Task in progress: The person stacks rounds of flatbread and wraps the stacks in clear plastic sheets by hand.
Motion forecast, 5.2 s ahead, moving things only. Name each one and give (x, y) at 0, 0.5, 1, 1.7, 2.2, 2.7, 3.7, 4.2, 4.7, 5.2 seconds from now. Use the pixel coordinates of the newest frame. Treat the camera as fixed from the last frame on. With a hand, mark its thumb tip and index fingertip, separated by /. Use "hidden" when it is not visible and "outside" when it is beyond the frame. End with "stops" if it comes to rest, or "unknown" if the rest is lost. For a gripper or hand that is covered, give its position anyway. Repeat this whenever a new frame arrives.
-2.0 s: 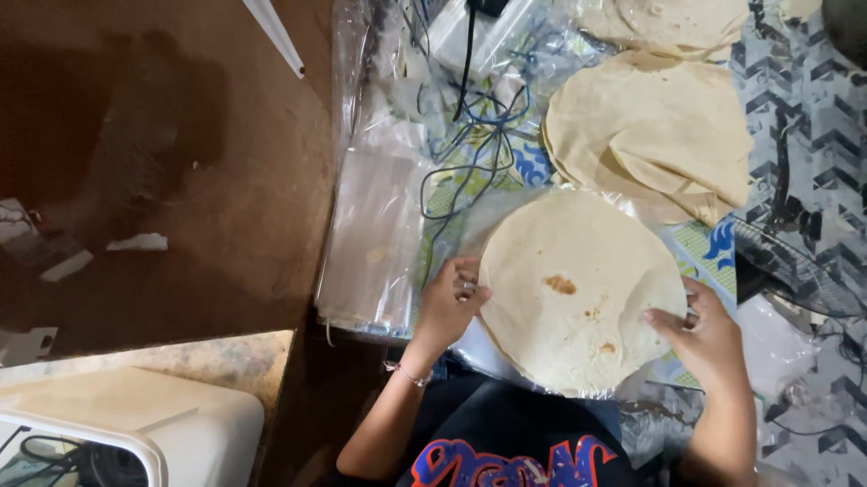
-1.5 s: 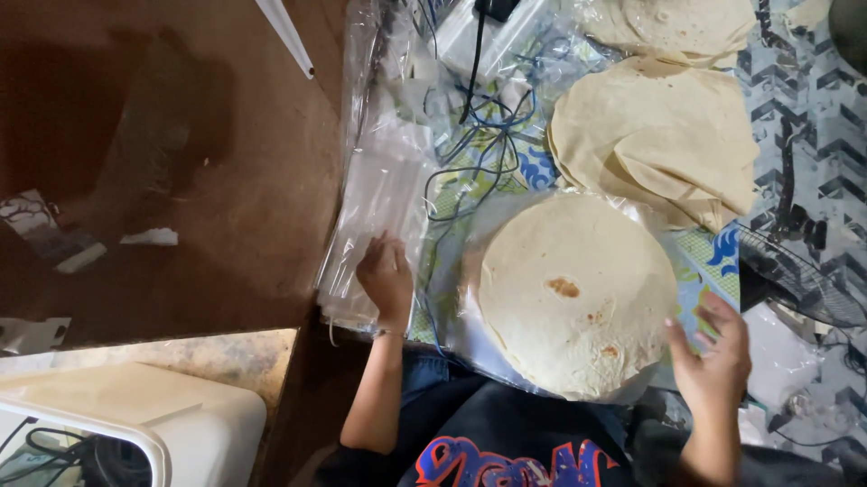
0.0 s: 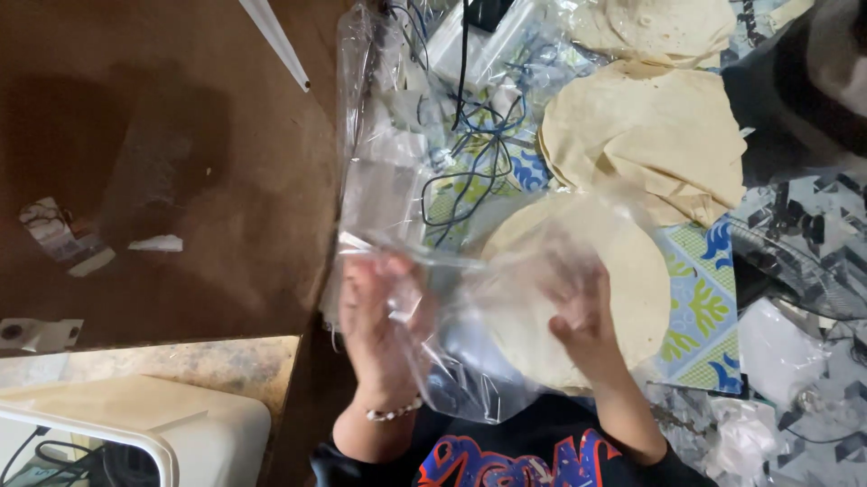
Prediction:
clear plastic sheet: (494, 298) (548, 278) (605, 276) (586, 271) (752, 263) (629, 302) (578, 278) stops
clear plastic sheet: hidden hidden (426, 260) (432, 256) (344, 210) (335, 200) stops
left hand: (359, 276)/(374, 262) (443, 261)/(429, 248) (338, 237)/(338, 235) (415, 273)/(422, 274) (399, 227)/(319, 208) (522, 289)/(528, 268) (479, 270)/(460, 246) (480, 326)/(457, 281) (479, 353)/(478, 325) (453, 365)/(445, 344)
right hand: (549, 319)/(574, 259) (647, 291)/(637, 297) (754, 295)/(733, 298) (698, 294)/(684, 297) (733, 289)/(717, 298) (692, 341)/(665, 340) (662, 280)/(654, 294) (657, 350)/(671, 309) (662, 360)/(669, 328) (652, 221)/(656, 195)

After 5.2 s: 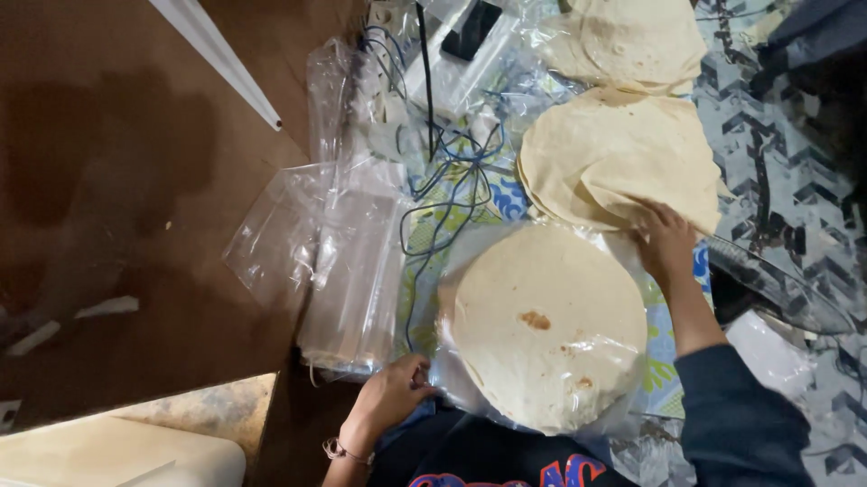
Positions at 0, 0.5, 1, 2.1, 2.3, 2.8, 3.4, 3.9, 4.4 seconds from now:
flatbread with small spots near edge: (648, 183) (756, 167) (665, 462) (556, 317) (570, 318) (554, 319) stops
clear plastic sheet: (301, 237) (301, 237) (301, 237) (301, 237) (301, 237) (301, 237) (436, 321) (531, 373) (560, 325)
left hand: (433, 391)/(426, 369) (432, 344)/(433, 332) (540, 465)/(551, 429) (484, 312)/(478, 273) (480, 315)/(477, 277) (443, 301)/(402, 272) (404, 336)/(408, 315) (475, 483)/(471, 471) (477, 376)/(486, 364)
right hand: (633, 237)/(636, 211) (799, 171)/(797, 178) unknown

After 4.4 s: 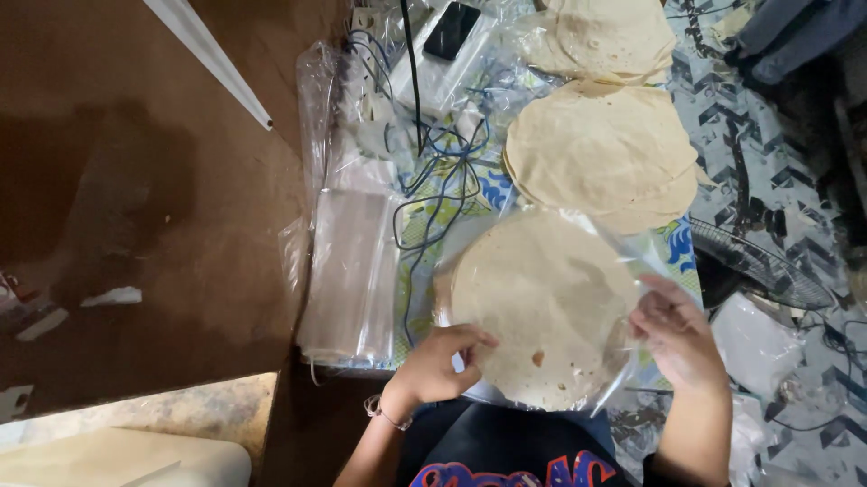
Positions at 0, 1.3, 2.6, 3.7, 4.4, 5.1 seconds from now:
plain pale flatbread: (601, 150) (601, 150) (601, 150) (601, 150) (608, 140) (620, 243)
left hand: (477, 367)/(485, 354) (469, 321)/(468, 284) (534, 308)/(521, 263) (411, 302)/(405, 282) (417, 298)/(418, 281) (407, 288)/(411, 276)
right hand: (646, 315)/(650, 285) (639, 288)/(653, 278) (560, 280)/(583, 244) (587, 200)/(579, 195) (552, 215)/(549, 183) unknown

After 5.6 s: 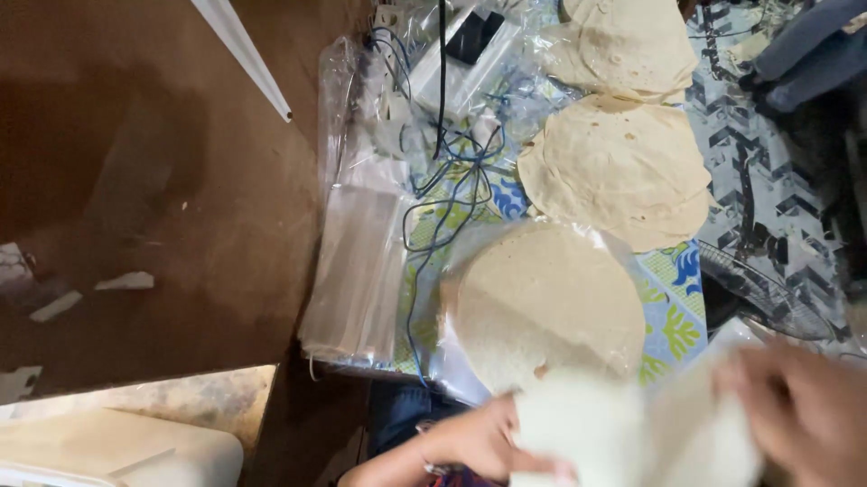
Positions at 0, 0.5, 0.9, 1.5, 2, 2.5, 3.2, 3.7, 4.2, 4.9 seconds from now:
plain pale flatbread: (630, 430) (565, 333) (547, 325) stops
clear plastic sheet: hidden hidden hidden (355, 271) (561, 308) (546, 316) (600, 361) (584, 326) (543, 323) (542, 325)
left hand: (562, 474)/(590, 409) (480, 314)/(467, 277) (474, 314)/(452, 278) (347, 289)/(337, 269) (473, 327)/(501, 301) (475, 337)/(471, 298) (542, 412)/(550, 376) (485, 316)/(473, 298) (458, 344)/(441, 317) (538, 341)/(528, 293)
right hand: (737, 381)/(727, 376) (636, 297)/(649, 294) (623, 334)/(664, 293) (673, 332)/(696, 316) (568, 375)/(570, 318) (602, 350)/(599, 351) outside/(716, 486) (676, 349)/(664, 355) (637, 369)/(639, 360) (560, 311)/(593, 272)

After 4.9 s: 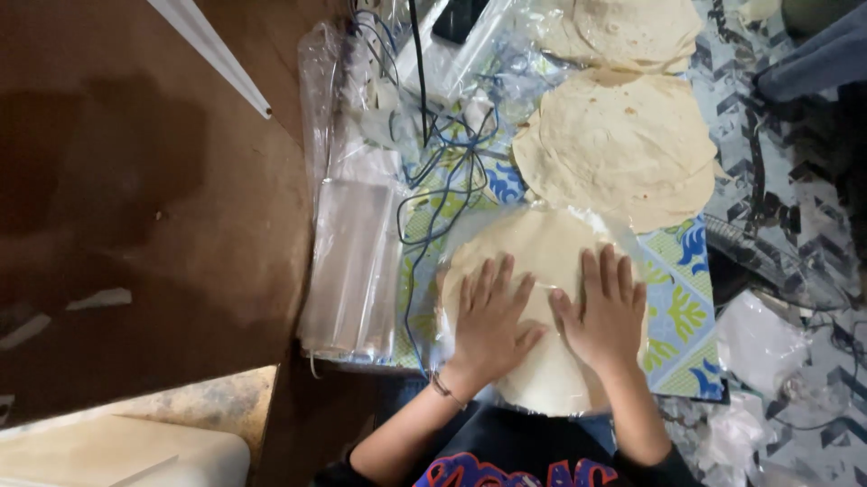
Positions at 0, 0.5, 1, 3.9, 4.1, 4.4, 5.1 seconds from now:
flatbread with brown speckles: (615, 146) (615, 146) (610, 135) (652, 301) (677, 188) (572, 311) (553, 310)
left hand: (539, 325)/(527, 277) (423, 324)/(408, 303) (417, 335)/(416, 324) (528, 315)/(523, 308) (518, 197)/(509, 198) (487, 346)/(489, 342) (438, 331)/(438, 314)
right hand: (561, 293)/(594, 252) (619, 166)/(631, 143) (576, 172)/(581, 158) (800, 319)/(806, 280) unknown

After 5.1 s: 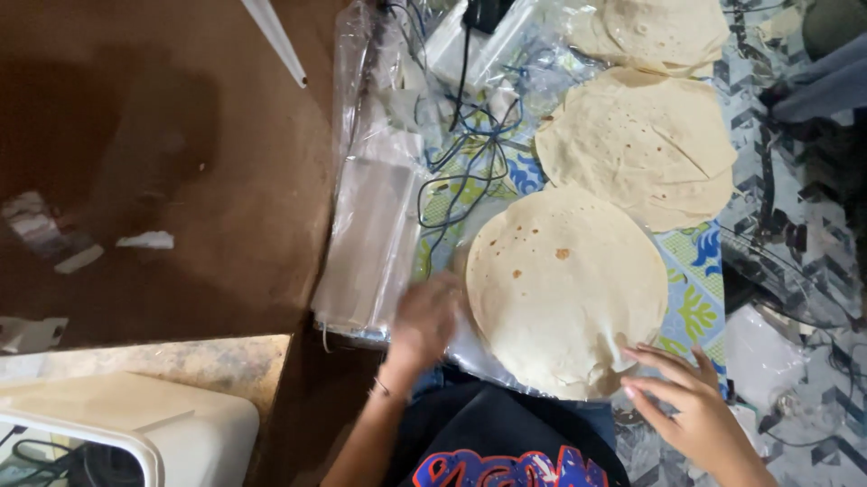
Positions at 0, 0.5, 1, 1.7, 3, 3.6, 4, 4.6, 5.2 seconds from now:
clear plastic sheet: hidden (371, 237) (376, 242) (347, 202) (516, 281) (496, 294) (575, 282) (637, 299) (561, 312)
clear plastic sheet: hidden hidden hidden hidden hidden hidden (435, 234) (370, 229) (370, 238)
left hand: (450, 307)/(451, 290) (368, 258)/(357, 240) (366, 252)/(352, 241) (285, 199)/(287, 191) (535, 325)/(523, 296) (534, 324)/(527, 313) (394, 266)/(400, 267) (377, 260)/(372, 242) (537, 321)/(528, 261)
right hand: (627, 400)/(620, 383) (597, 336)/(621, 291) (605, 344)/(631, 306) (614, 334)/(638, 302) (532, 332)/(550, 335) (536, 333)/(551, 339) (678, 301)/(680, 319) (688, 348)/(694, 320) (785, 402)/(756, 405)

